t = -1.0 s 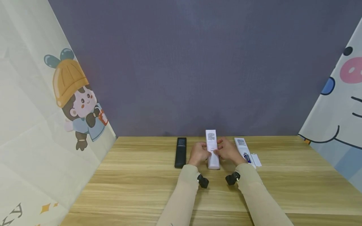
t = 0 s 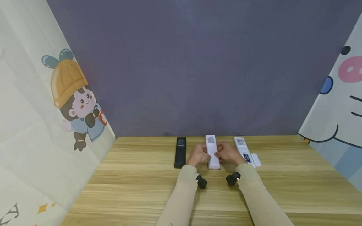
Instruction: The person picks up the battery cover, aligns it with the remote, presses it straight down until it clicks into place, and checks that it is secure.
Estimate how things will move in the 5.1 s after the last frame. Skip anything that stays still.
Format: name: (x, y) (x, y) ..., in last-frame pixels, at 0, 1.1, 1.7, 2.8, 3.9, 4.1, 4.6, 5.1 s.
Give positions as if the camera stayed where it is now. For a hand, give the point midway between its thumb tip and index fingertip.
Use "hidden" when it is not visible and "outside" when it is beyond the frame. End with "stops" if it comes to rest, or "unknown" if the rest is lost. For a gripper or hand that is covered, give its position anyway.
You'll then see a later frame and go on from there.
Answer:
left hand: (211, 155) (211, 155) (211, 154) (212, 148) (236, 149) (240, 153) (247, 157) (250, 157)
right hand: (218, 152) (218, 154) (218, 154) (225, 149) (259, 153) (260, 155) (259, 160) (260, 161)

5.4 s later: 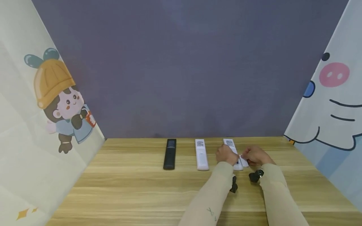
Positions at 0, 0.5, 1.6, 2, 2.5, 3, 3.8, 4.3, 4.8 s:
white battery cover: (244, 161) (244, 161) (245, 161) (246, 159) (246, 155) (243, 151) (240, 150) (238, 152) (237, 154)
left hand: (236, 157) (237, 156) (234, 154) (235, 153) (235, 151) stops
right hand: (246, 159) (247, 159) (247, 158) (249, 156) (249, 152) (247, 148) (246, 146) (244, 147) (243, 149)

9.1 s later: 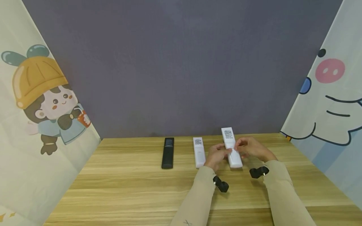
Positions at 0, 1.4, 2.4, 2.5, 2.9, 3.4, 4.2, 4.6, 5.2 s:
left hand: (233, 148) (230, 146) (233, 152) (233, 153) (234, 155) (235, 157) stops

